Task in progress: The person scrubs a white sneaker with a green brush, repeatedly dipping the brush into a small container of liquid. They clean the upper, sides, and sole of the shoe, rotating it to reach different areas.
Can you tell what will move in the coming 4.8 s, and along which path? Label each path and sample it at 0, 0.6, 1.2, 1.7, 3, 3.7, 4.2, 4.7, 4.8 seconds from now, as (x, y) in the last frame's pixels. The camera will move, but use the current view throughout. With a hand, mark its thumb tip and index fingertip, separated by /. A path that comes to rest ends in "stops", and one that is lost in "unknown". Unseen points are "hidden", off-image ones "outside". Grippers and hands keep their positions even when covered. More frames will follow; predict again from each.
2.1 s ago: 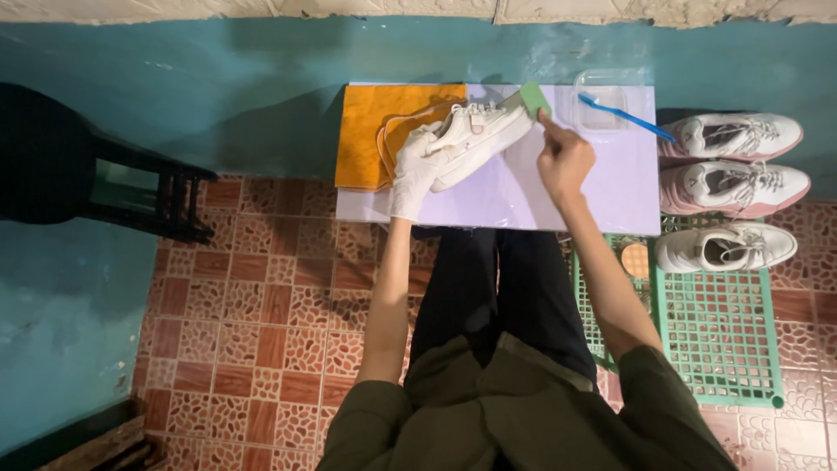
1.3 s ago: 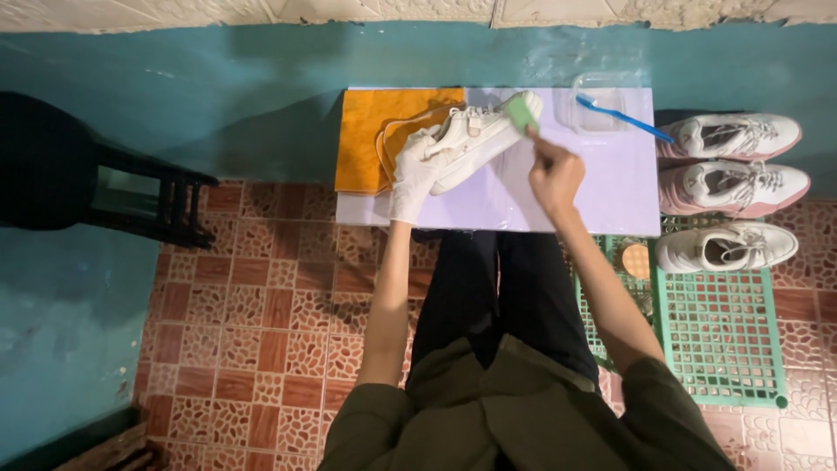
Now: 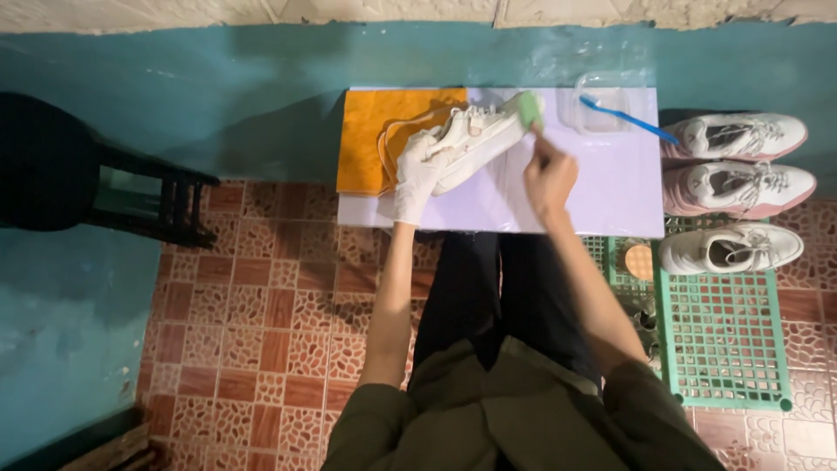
green scrub brush: (531, 115) (486, 146) (476, 143) (468, 145) (491, 130) (481, 136) (514, 123) (533, 114) (509, 128)
left hand: (456, 135)/(441, 128) (447, 138)/(419, 120) (441, 149)/(439, 132) (454, 156)/(437, 128) (475, 172)/(431, 124) stops
right hand: (539, 154)/(530, 134) (507, 181)/(491, 157) (499, 172)/(479, 154) (492, 175)/(473, 159) (514, 156)/(496, 145) (502, 169)/(484, 150) (532, 161)/(518, 138) (542, 152)/(531, 129) (529, 168)/(518, 158)

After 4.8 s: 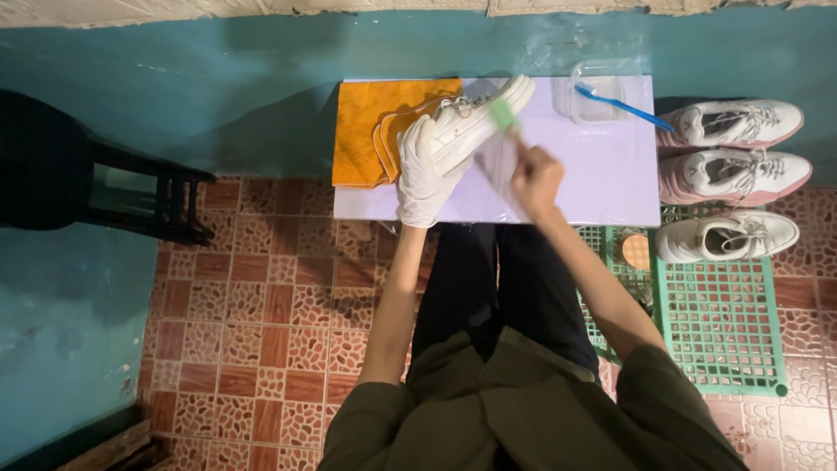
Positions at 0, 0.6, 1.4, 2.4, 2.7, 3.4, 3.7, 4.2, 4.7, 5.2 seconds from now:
green scrub brush: (505, 119) (475, 140) (483, 116) (448, 148) (516, 83) (497, 128) (482, 138) (457, 157) (448, 155) (450, 178)
left hand: (471, 160)/(430, 120) (474, 164)/(432, 122) (431, 151)/(425, 118) (420, 149)/(421, 118) (421, 148)/(421, 118) (437, 152)/(443, 128) (426, 140)/(421, 125) (418, 141)/(422, 124) (417, 145)/(421, 125) (420, 148)/(430, 126)
right hand: (526, 159)/(515, 150) (506, 170)/(491, 155) (501, 155)/(489, 140) (476, 180)/(457, 164) (528, 119)/(515, 96) (519, 167)/(508, 154) (501, 176)/(489, 168) (483, 192)/(463, 174) (473, 189)/(453, 169) (478, 197)/(456, 189)

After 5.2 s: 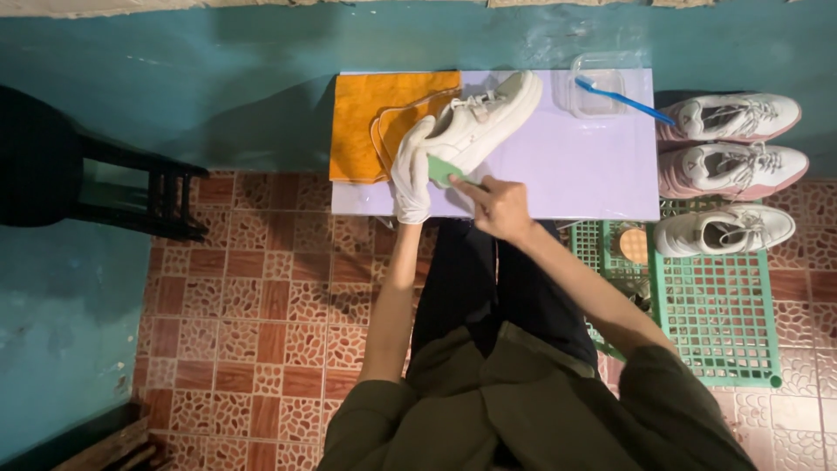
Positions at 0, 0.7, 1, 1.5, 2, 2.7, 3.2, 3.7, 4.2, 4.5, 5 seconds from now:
green scrub brush: (449, 175) (460, 184) (447, 189) (454, 191) (456, 192) (454, 193) (445, 191) (449, 193) (464, 183) (509, 135) (480, 149)
left hand: (419, 146)/(429, 123) (428, 141)/(438, 131) (430, 143)/(438, 133) (438, 143)/(441, 135) (437, 140)/(440, 133) (432, 140)/(438, 132) (436, 140)/(442, 130) (434, 139)/(440, 130) (426, 139)/(435, 129) stops
right hand: (477, 195)/(455, 186) (496, 201)/(476, 194) (481, 204)/(455, 198) (490, 203)/(465, 197) (491, 203)/(468, 198) (487, 203)/(467, 195) (474, 215)/(457, 198) (483, 214)/(458, 198) (502, 204)/(483, 202) (527, 166)/(512, 154) (503, 174)/(495, 182)

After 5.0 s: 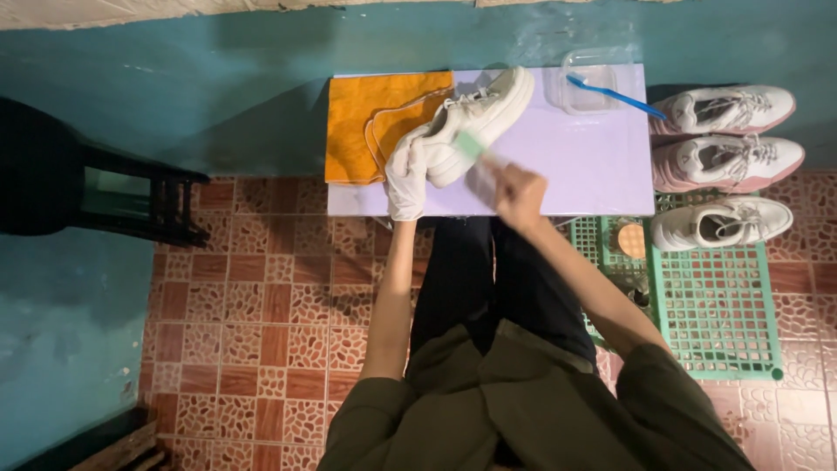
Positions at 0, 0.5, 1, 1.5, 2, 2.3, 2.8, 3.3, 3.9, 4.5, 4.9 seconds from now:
green scrub brush: (473, 148) (499, 120) (508, 105) (519, 87) (513, 126) (529, 113) (517, 111) (536, 80) (510, 89) (464, 111) (459, 112)
left hand: (419, 137)/(424, 127) (419, 136)/(423, 126) (452, 145)/(425, 121) (463, 136)/(421, 109) (470, 149)/(431, 112) (472, 166)/(428, 116) (475, 165)/(437, 121) (452, 153)/(440, 144) (457, 152)/(449, 148) (450, 155)/(444, 150) (447, 157)/(442, 155)
right hand: (497, 172)/(489, 180) (524, 156)/(510, 149) (526, 142)/(516, 135) (532, 124)/(521, 104) (521, 156)/(512, 136) (534, 146)/(529, 121) (524, 140)/(514, 119) (537, 114)/(535, 87) (524, 123)/(510, 103) (482, 146)/(472, 127) (476, 142)/(470, 136)

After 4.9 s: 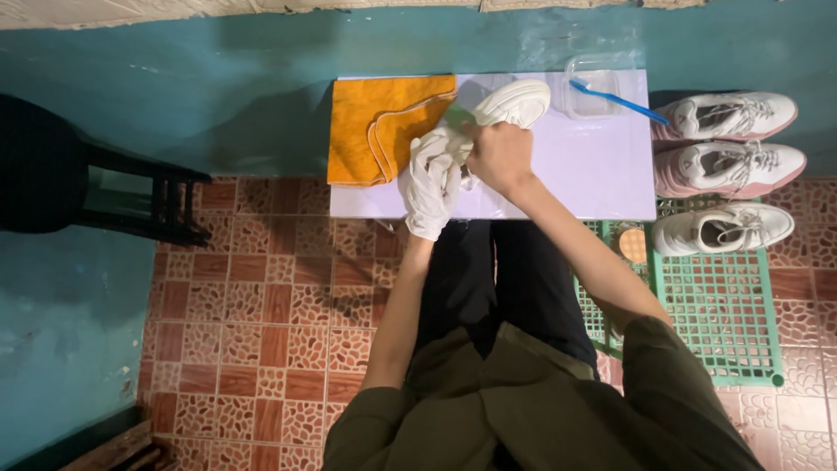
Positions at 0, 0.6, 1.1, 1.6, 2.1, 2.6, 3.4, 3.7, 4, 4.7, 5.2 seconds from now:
green scrub brush: (462, 122) (483, 108) (478, 105) (482, 102) (457, 119) (463, 128) (550, 85) (511, 95) (551, 80) (566, 107) (556, 105)
right hand: (478, 152)/(472, 145) (496, 134)/(493, 128) (498, 120)/(488, 112) (501, 119)/(490, 111) (473, 141)/(464, 128) (492, 159)/(478, 149) (557, 120)/(546, 98) (523, 127)/(508, 107) (564, 111)/(550, 87) (551, 130)/(563, 128) (552, 129)/(551, 131)

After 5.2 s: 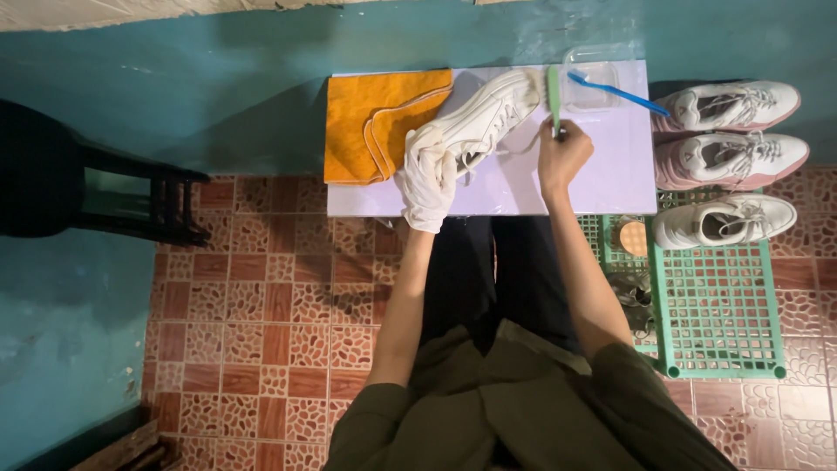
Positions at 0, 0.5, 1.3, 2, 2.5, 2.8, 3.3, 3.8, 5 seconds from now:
green scrub brush: (555, 97) (551, 96) (524, 82) (474, 115) (450, 128) (432, 134) (443, 130) (464, 117) (510, 95)
left hand: (451, 150)/(446, 153) (450, 150)/(443, 152) (450, 155)/(446, 155) (450, 149)/(430, 128) (452, 149)/(420, 121) (457, 150)/(429, 129) (454, 147)/(420, 123) stops
right hand: (550, 122)/(550, 124) (557, 124)/(563, 106) (530, 109)/(529, 97) (483, 143)/(481, 126) (467, 150)/(464, 138) (446, 161)/(441, 146) (451, 164)/(448, 157) (475, 143)/(469, 133) (515, 126)/(511, 115)

